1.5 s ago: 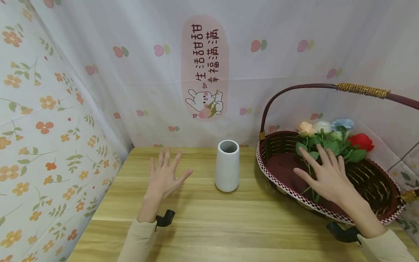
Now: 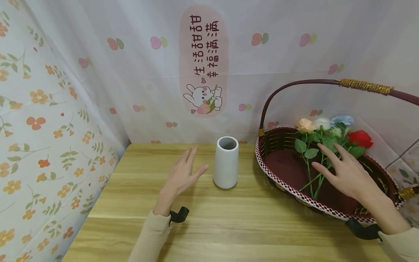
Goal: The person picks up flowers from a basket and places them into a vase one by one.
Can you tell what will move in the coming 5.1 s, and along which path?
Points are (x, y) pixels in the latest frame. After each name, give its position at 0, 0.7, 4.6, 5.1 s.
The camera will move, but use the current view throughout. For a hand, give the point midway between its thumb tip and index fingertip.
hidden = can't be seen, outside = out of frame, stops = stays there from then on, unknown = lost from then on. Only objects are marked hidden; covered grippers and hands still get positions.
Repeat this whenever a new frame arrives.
left hand: (204, 155) (213, 156) (229, 157) (229, 157)
right hand: (319, 154) (332, 151) unknown

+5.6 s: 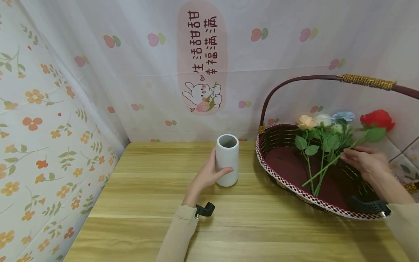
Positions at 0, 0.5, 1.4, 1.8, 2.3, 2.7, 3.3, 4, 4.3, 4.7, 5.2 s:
red rose: (362, 138) (366, 128) (340, 120) (326, 121) (309, 124) (294, 122) (288, 111) (290, 84) (289, 76) (287, 70) (279, 63)
right hand: (351, 146) (353, 135) (333, 136) (321, 139) (306, 142) (293, 141) (285, 130) (284, 106) (282, 96) (277, 87) (268, 83)

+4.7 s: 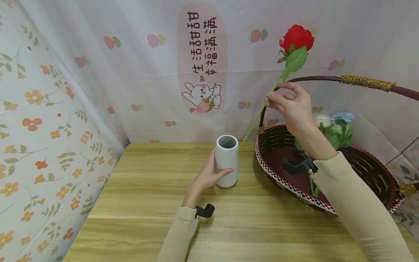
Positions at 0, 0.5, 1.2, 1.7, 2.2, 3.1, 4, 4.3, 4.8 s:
red rose: (286, 71) (278, 64) (250, 77) (236, 80) (223, 88) (211, 105) (209, 118) (211, 117) (210, 122)
right hand: (277, 88) (267, 83) (245, 97) (236, 100) (228, 106) (219, 119) (219, 128) (219, 129) (220, 133)

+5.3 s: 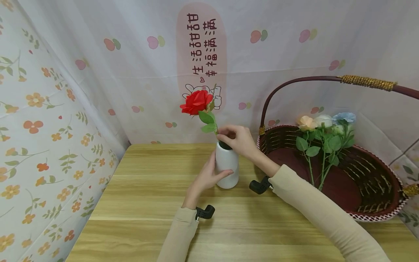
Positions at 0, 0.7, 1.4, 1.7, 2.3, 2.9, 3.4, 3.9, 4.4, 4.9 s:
right hand: (219, 135) (222, 138) (225, 136) (228, 135) (236, 133) (252, 130) (266, 130) (287, 127) (311, 123) (329, 121)

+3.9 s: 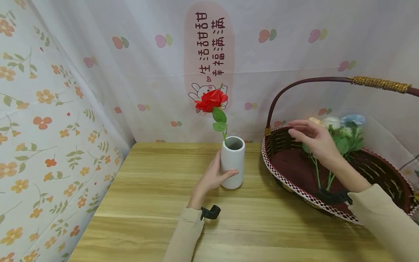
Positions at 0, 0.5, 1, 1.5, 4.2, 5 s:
right hand: (294, 128) (320, 125) (338, 123) (354, 126) (347, 152) (357, 145)

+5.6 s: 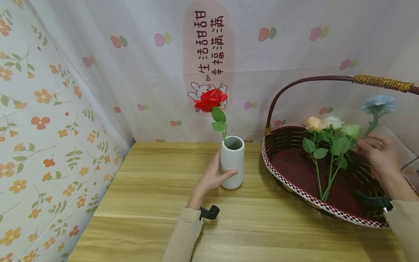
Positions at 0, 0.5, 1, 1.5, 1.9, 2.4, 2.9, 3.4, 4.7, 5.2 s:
light blue carnation: (372, 126) (371, 118) (366, 114) (356, 114) (347, 114) (331, 117) (321, 117) (311, 114) (312, 61) (304, 55)
right hand: (366, 137) (360, 130) (360, 125) (351, 126) (342, 129) (326, 134) (314, 136) (306, 134) (304, 83) (295, 75)

